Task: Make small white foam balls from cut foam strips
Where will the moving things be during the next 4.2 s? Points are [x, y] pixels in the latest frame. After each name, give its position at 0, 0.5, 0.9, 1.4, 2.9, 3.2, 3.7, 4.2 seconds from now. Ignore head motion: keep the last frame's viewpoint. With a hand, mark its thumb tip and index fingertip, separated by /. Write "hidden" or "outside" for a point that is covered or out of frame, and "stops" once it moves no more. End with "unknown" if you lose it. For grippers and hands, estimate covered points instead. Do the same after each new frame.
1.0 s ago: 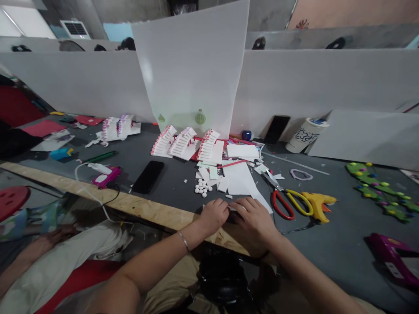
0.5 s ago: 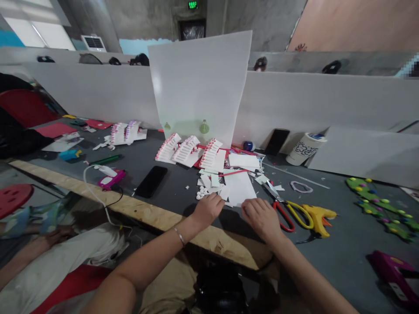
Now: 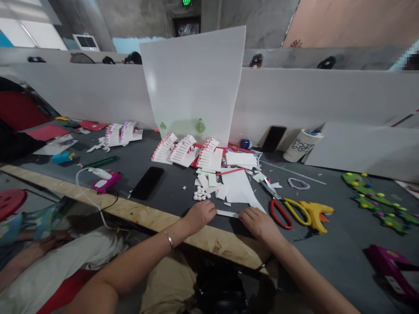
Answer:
thin white foam strip: [227, 214] [227, 214] [227, 214] [228, 214] [229, 213] [229, 213] [235, 213] [241, 215]
left hand: [214, 214]/[213, 217] [212, 211]/[210, 213] [210, 211]/[207, 214] [213, 213]/[214, 216] [216, 208]/[215, 210] [215, 212]/[215, 212] [217, 214]/[224, 208] [232, 214]/[234, 215]
right hand: [241, 218]/[239, 220] [244, 216]/[242, 218] [245, 216]/[246, 220] [245, 218]/[243, 221] [244, 213]/[244, 214] [244, 214]/[244, 216] [253, 216]/[251, 219] [257, 218]/[255, 224]

